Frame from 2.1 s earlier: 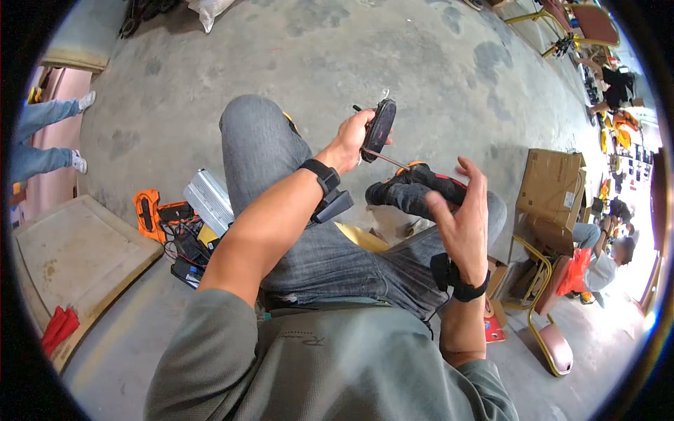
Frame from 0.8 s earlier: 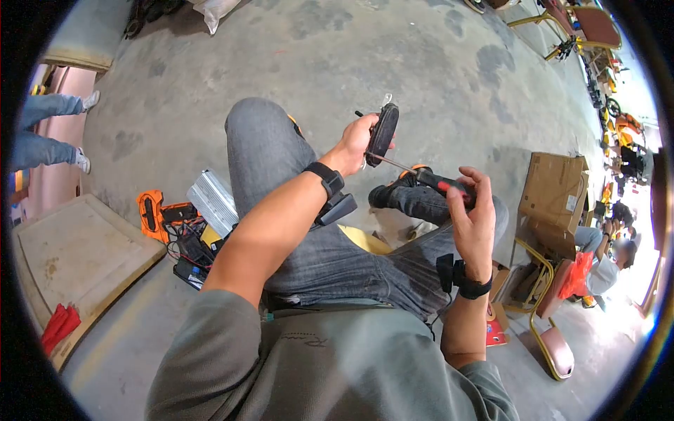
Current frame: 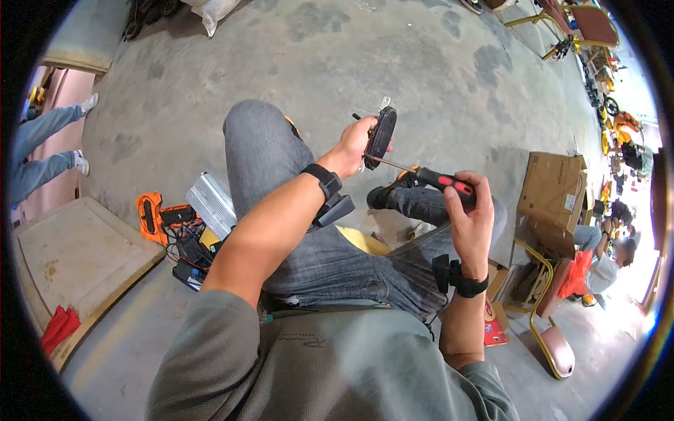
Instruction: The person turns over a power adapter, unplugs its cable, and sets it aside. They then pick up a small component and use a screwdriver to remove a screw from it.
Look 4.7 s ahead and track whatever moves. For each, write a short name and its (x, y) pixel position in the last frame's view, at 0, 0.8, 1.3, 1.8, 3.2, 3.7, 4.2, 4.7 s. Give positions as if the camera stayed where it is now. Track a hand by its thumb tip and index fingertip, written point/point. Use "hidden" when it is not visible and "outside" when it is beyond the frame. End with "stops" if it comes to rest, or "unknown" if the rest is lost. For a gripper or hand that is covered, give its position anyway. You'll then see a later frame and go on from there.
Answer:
black oval component with white tabs: (381, 136) (378, 130) (377, 131) (382, 131) (394, 142) (356, 107) (343, 107) (351, 112)
black and red screwdriver: (428, 177) (460, 173) (453, 174) (452, 172) (426, 150) (425, 138) (418, 138) (416, 133)
left hand: (373, 119)/(389, 126) (387, 134)/(390, 126) (386, 140)/(381, 119) (392, 144)/(397, 139) (402, 152)/(401, 158) (359, 105)/(359, 99) (344, 100)/(348, 95) (350, 100)/(356, 102)
right hand: (448, 192)/(458, 176) (481, 190)/(489, 179) (475, 190)/(482, 179) (475, 190)/(482, 178) (406, 155)/(406, 153) (410, 144)/(412, 150) (404, 146)/(407, 151) (403, 138)/(404, 144)

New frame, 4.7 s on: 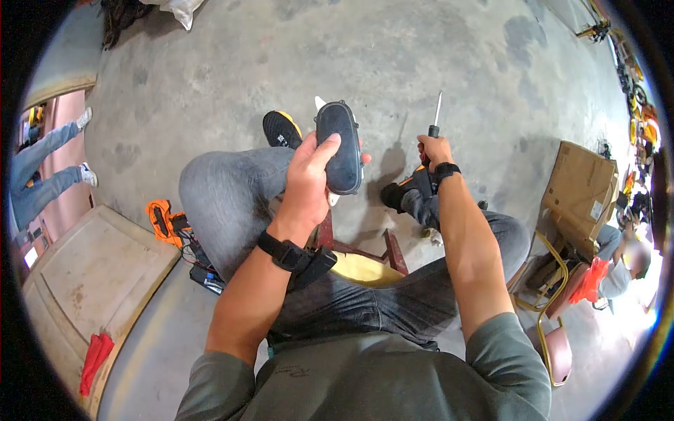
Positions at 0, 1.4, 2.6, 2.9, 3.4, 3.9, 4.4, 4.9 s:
black oval component with white tabs: (339, 146) (428, 158) (382, 177) (383, 181) (385, 185) (387, 182) stops
black and red screwdriver: (434, 131) (480, 188) (463, 224) (458, 228) (462, 226) stops
left hand: (336, 133)/(348, 128) (376, 153)/(384, 135) (395, 177)/(398, 128) (399, 183)/(407, 139) (401, 190)/(414, 145) (401, 191)/(415, 150) (402, 196)/(419, 154) (402, 196)/(420, 153)
right hand: (418, 136)/(420, 143) (456, 186)/(451, 166) (461, 265)/(475, 231) (474, 260)/(479, 235) (482, 256)/(482, 236) (493, 252)/(487, 234) (497, 250)/(487, 232) (500, 246)/(487, 234)

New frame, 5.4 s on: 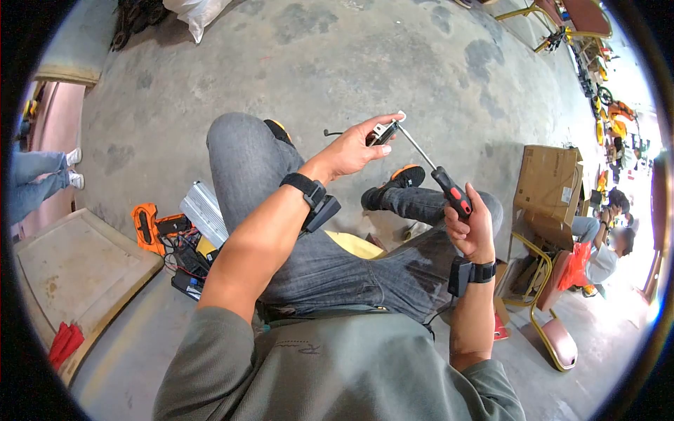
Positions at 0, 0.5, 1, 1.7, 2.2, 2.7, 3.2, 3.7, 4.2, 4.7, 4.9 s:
black oval component with white tabs: (381, 137) (382, 137) (383, 143) (378, 151) stops
black and red screwdriver: (440, 176) (443, 175) (449, 174) stops
right hand: (471, 183)/(453, 196) (471, 185)/(457, 197) (478, 184)/(466, 184) (481, 185)/(491, 163) (476, 179)/(474, 169) (480, 178)/(474, 173) (477, 182)/(481, 166) (478, 181)/(480, 167) (472, 184)/(471, 172) (481, 181)/(480, 169) (473, 184)/(474, 172)

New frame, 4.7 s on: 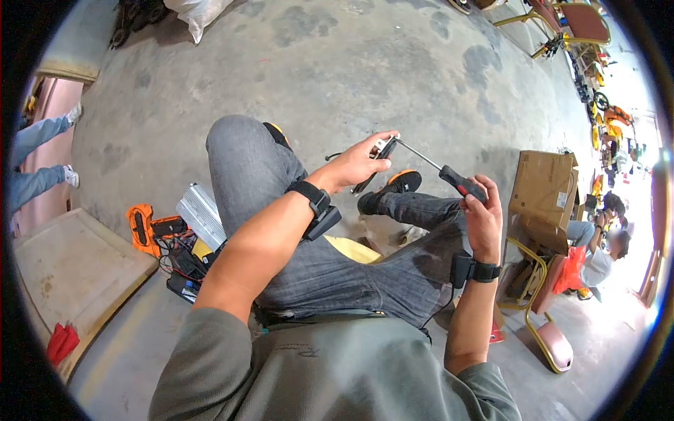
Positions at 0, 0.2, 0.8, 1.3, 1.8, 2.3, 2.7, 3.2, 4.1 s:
black oval component with white tabs: (379, 158) (380, 157) (380, 157) (363, 143) (366, 144) (367, 145) (351, 144) (346, 138) (355, 140)
black and red screwdriver: (449, 175) (448, 176) (450, 175) (449, 177) (443, 180) (441, 181) (450, 174) (438, 182) (466, 161)
left hand: (390, 164)/(398, 137) (390, 165)/(400, 137) (391, 165)/(400, 136) (378, 145)/(378, 139) (382, 149)/(381, 138) (384, 149)/(383, 140) (364, 150)/(357, 152) (353, 144)/(347, 146) (363, 135)/(365, 136)
right hand: (479, 187)/(478, 175) (471, 190)/(472, 178) (479, 191)/(477, 178) (478, 196)/(476, 182) (474, 198)/(471, 183) (472, 198)/(469, 184) (474, 192)/(472, 185) (463, 195)/(455, 189) (472, 186)/(476, 173)

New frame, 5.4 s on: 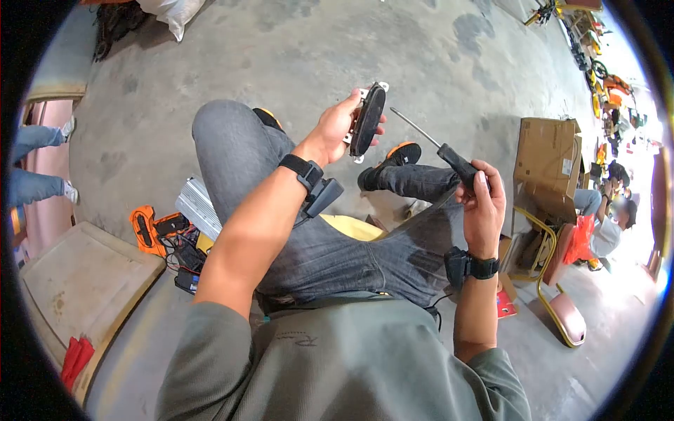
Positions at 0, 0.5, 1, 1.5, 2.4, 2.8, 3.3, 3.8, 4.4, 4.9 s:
left hand: (354, 88)/(381, 104) (368, 94)/(382, 93) (371, 97)/(386, 94) (375, 101)/(388, 98) (377, 106)/(388, 101) stops
right hand: (480, 173)/(473, 162) (460, 176)/(464, 160) (462, 172)/(462, 160) (473, 169)/(469, 158) (471, 162)/(473, 149) (467, 170)/(462, 158) (465, 171)/(464, 157) (479, 167)/(475, 155) (461, 182)/(465, 161) (474, 169)/(472, 156)

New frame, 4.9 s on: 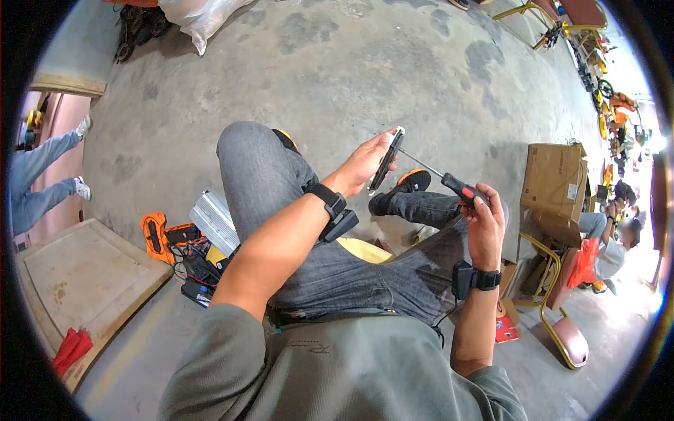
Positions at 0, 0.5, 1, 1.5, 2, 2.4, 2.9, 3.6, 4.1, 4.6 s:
black oval component with white tabs: (386, 160) (389, 162) (389, 167) (389, 171) (390, 173) (390, 175) (392, 174) (390, 172) (364, 131) (364, 133)
black and red screwdriver: (449, 181) (444, 179) (411, 160) (408, 156) (409, 159) (404, 161) (404, 160) (405, 161) (423, 162) (440, 153)
left hand: (391, 137)/(399, 133) (389, 143)/(399, 135) (397, 145)/(407, 138) (399, 152)/(408, 141) (400, 154)/(410, 142) (402, 154)/(410, 145) (401, 158)/(411, 148) (400, 158)/(408, 147) (357, 112)/(367, 116) (357, 114)/(367, 117)
right hand: (479, 198)/(478, 185) (446, 206)/(438, 185) (411, 169)/(412, 152) (408, 166)/(410, 154) (409, 169)/(412, 155) (406, 170)/(410, 154) (404, 173)/(411, 157) (405, 172)/(410, 158) (417, 172)/(422, 170) (430, 157)/(438, 161)

